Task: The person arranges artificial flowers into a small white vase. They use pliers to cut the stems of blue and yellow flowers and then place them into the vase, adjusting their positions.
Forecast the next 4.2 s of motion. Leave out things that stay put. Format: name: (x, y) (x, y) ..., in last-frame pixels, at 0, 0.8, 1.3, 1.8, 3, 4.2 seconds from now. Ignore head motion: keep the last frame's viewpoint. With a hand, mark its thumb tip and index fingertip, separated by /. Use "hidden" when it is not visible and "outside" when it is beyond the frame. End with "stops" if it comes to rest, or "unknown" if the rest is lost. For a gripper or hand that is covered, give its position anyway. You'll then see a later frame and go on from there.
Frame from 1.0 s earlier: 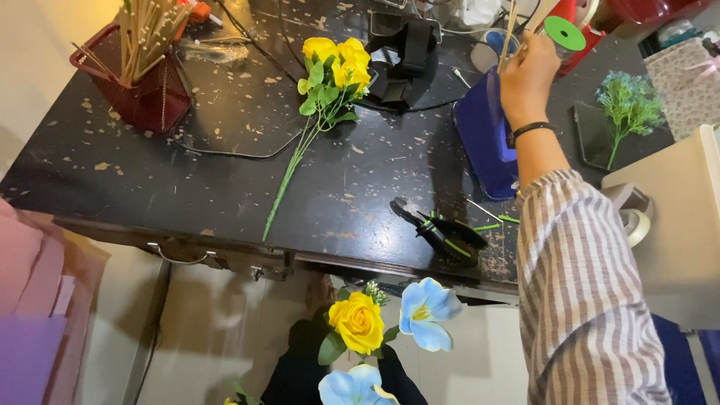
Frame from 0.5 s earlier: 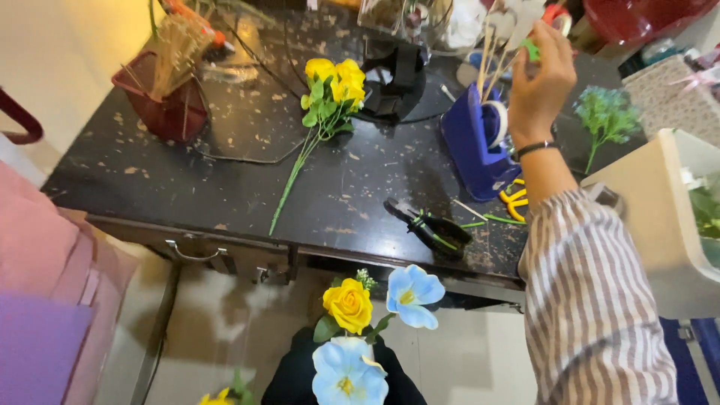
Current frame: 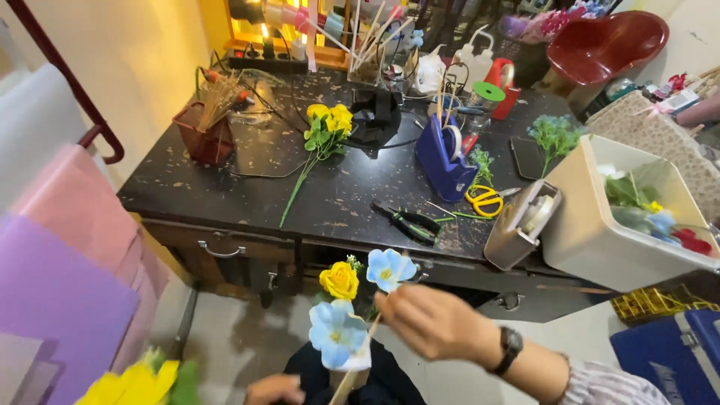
yellow artificial rose stem: (137, 385) (297, 267) (348, 303) (224, 307) (325, 326) (458, 230)
thin wooden skewer: (357, 360) (368, 374) (369, 388) (364, 383) (447, 354) (535, 269)
left hand: outside/(302, 383) (349, 376)/(324, 380) (361, 400)/(341, 399) (268, 389)/(298, 395) (416, 339)/(421, 335) (516, 254)/(518, 255)
right hand: (388, 313)/(384, 303) (382, 380)/(399, 384) (383, 401)/outside (403, 383)/(393, 381) (487, 371)/(474, 366) (531, 261)/(530, 262)

